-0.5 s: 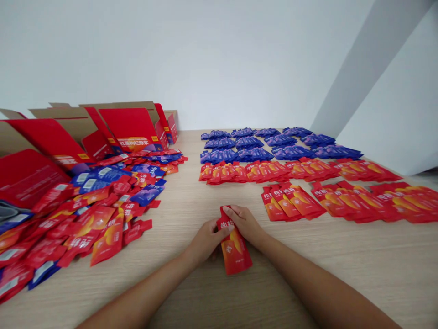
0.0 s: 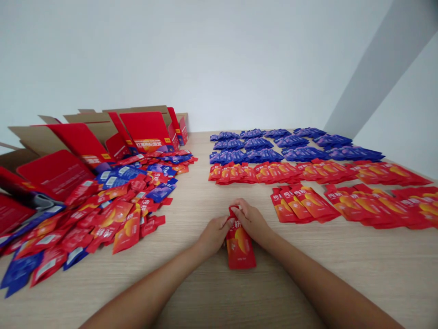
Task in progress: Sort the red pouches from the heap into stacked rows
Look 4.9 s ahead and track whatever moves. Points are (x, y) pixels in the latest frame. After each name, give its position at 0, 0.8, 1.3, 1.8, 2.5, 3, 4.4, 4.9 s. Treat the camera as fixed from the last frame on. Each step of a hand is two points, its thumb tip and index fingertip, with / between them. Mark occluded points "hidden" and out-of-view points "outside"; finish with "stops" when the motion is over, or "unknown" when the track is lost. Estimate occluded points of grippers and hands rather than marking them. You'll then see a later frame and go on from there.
red pouch: (240, 242) (228, 224) (228, 223) (240, 207) (249, 206) (249, 206) (249, 206) hidden
red pouch: hidden hidden hidden (140, 155) (235, 206) (226, 214) (245, 207) (240, 207)
blue pouch: (161, 192) (161, 192) (161, 192) (179, 192) stops
left hand: (234, 218)/(232, 230) (190, 188)/(191, 187) (157, 181)/(161, 173) (142, 157)/(142, 157) (234, 192)/(233, 190) (222, 192)/(217, 196) (240, 208)/(225, 231) unknown
right hand: (233, 209)/(231, 209) (224, 224)/(220, 209) (220, 234)/(216, 214) (234, 221)/(228, 206) (232, 207)/(231, 202) (222, 218)/(223, 216) (244, 196)/(246, 192) (234, 214)/(233, 200)

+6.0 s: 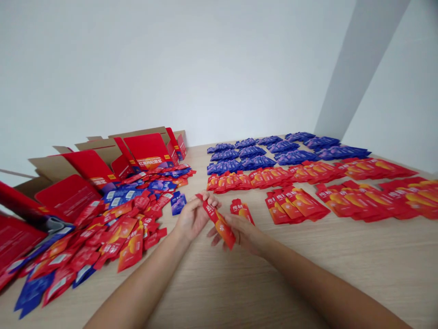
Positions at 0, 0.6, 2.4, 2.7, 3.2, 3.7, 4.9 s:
red pouch: hidden hidden (249, 206) (253, 206) (260, 207) stops
red pouch: (242, 214) (242, 214) (239, 223) (237, 215) (249, 212) stops
red pouch: hidden (211, 216) (213, 219) (220, 217) (232, 211) stops
red pouch: hidden hidden hidden hidden hidden (154, 206) (212, 231)
left hand: (208, 200)/(205, 200) (218, 208)/(215, 217) (223, 234)/(236, 218) (219, 228)/(224, 214) (171, 202)/(168, 197) (164, 200)/(164, 205) (224, 257)/(225, 230)
right hand: (223, 217)/(212, 221) (218, 223)/(220, 224) (242, 218)/(243, 206) (236, 219)/(235, 208) (226, 227)/(230, 210) (227, 225)/(233, 208) (225, 230)/(222, 224)

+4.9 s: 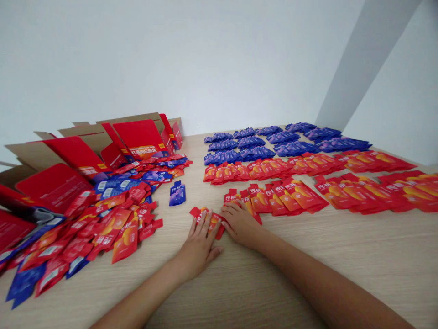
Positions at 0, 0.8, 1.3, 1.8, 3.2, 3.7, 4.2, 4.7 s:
red pouch: (209, 222) (212, 223) (215, 215) (218, 210) stops
red pouch: hidden hidden hidden (146, 208) (218, 202) (211, 204) (231, 195) (225, 215)
left hand: (221, 247)/(222, 222) (212, 230)/(209, 208) (212, 209)/(213, 193) (154, 209)/(155, 208) (212, 189)/(203, 186) (227, 223)/(225, 229) (194, 204)/(192, 206) (166, 216)/(173, 208)
right hand: (223, 222)/(219, 215) (222, 223)/(218, 217) (221, 220)/(217, 205) (217, 227)/(214, 215) (222, 208)/(223, 212) (223, 211)/(227, 220) (237, 204)/(234, 201) (218, 225)/(222, 218)

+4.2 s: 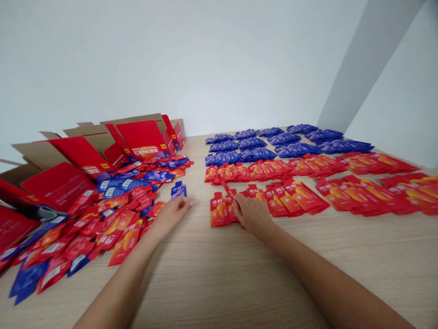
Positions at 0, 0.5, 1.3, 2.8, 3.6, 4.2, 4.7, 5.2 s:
red pouch: (231, 196) (225, 216) hidden (223, 214) stops
red pouch: (158, 211) (170, 211) (225, 209) (240, 206) stops
red pouch: hidden hidden hidden hidden (182, 190) (228, 201) (230, 206) (251, 202)
left hand: (194, 204)/(192, 207) (166, 216)/(173, 208) (225, 204)/(225, 213) (181, 193)/(175, 189) (171, 169)/(175, 165) (236, 215)/(236, 225) unknown
right hand: (236, 204)/(234, 201) (217, 225)/(222, 218) (226, 207)/(227, 217) (241, 194)/(242, 185) (229, 205)/(225, 194) (227, 203)/(231, 207) (237, 194)/(235, 196) (258, 190)/(252, 187)

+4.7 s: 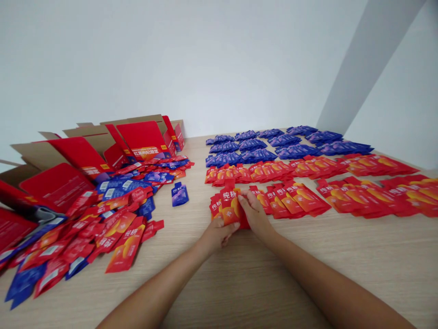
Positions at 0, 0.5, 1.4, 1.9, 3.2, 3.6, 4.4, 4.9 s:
red pouch: (232, 207) (253, 204) (252, 205) hidden (252, 207) (251, 204) (249, 208) (249, 210)
red pouch: hidden (157, 190) (197, 196) (229, 201) (210, 204) (216, 208) (196, 198) (196, 200)
right hand: (238, 195)/(236, 198) (259, 192)/(253, 188) (232, 201)/(229, 193) (234, 198)/(238, 206) (248, 203)/(251, 187) (252, 195)/(252, 184) (244, 205)/(243, 204) (254, 201)/(251, 193)

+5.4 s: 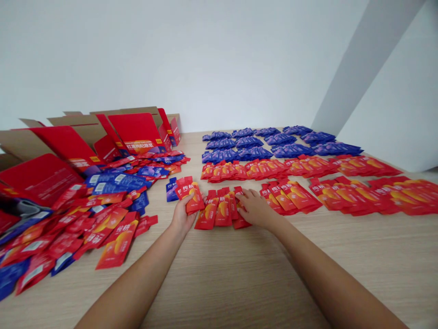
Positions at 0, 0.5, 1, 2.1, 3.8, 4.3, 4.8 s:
red pouch: (207, 212) (207, 212) (207, 212) (207, 212) (218, 211) (233, 212) (232, 218)
red pouch: (223, 208) (223, 208) (217, 211) (219, 207) (229, 208) (237, 210) (236, 217)
red pouch: (239, 206) (236, 203) (230, 203) (229, 204) (231, 200) (234, 200) (230, 204)
red pouch: (190, 196) (187, 194) (186, 194) (186, 194) (220, 199) (224, 199) (220, 205)
right hand: (239, 206)/(235, 195) (234, 212)/(232, 197) (222, 216)/(216, 203) (228, 220)/(217, 211) (232, 200)/(230, 192) (236, 198)/(232, 189) (230, 203)/(226, 193)

